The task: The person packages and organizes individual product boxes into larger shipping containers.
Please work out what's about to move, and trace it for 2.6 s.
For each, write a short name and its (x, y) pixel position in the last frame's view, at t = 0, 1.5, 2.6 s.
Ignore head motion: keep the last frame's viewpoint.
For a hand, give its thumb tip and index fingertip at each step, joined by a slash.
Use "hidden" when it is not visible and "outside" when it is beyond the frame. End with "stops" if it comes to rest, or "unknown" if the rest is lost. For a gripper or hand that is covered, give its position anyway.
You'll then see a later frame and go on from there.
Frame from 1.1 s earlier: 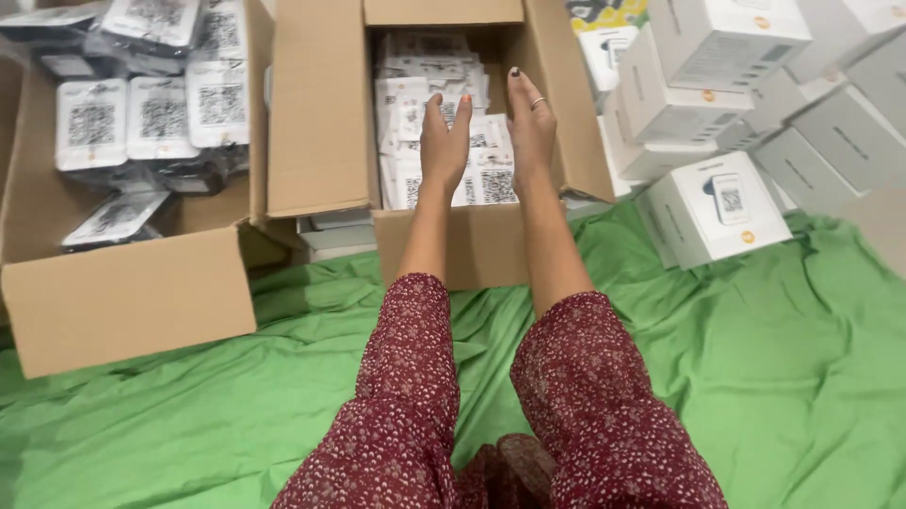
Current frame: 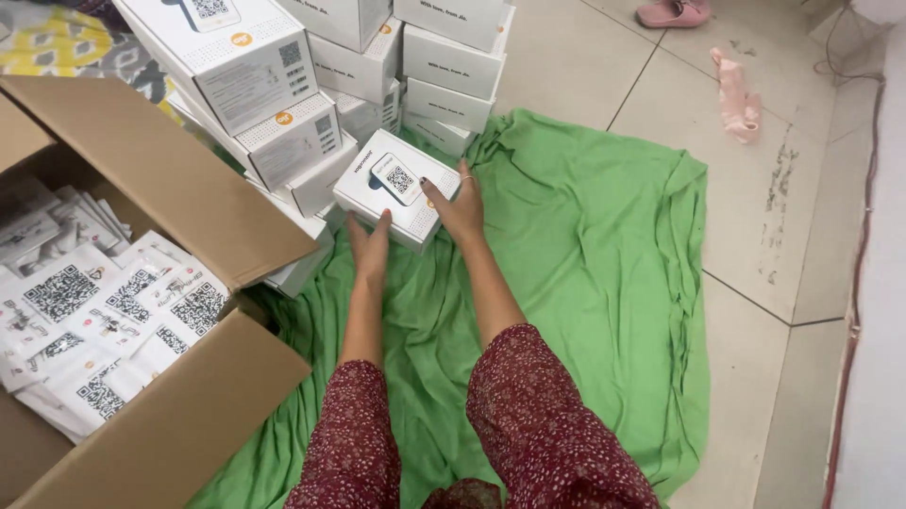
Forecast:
white product box with QR code picture: (399, 188) outside outside
left hand: (386, 211)/(346, 207) outside outside
right hand: (423, 185)/(467, 160) outside outside

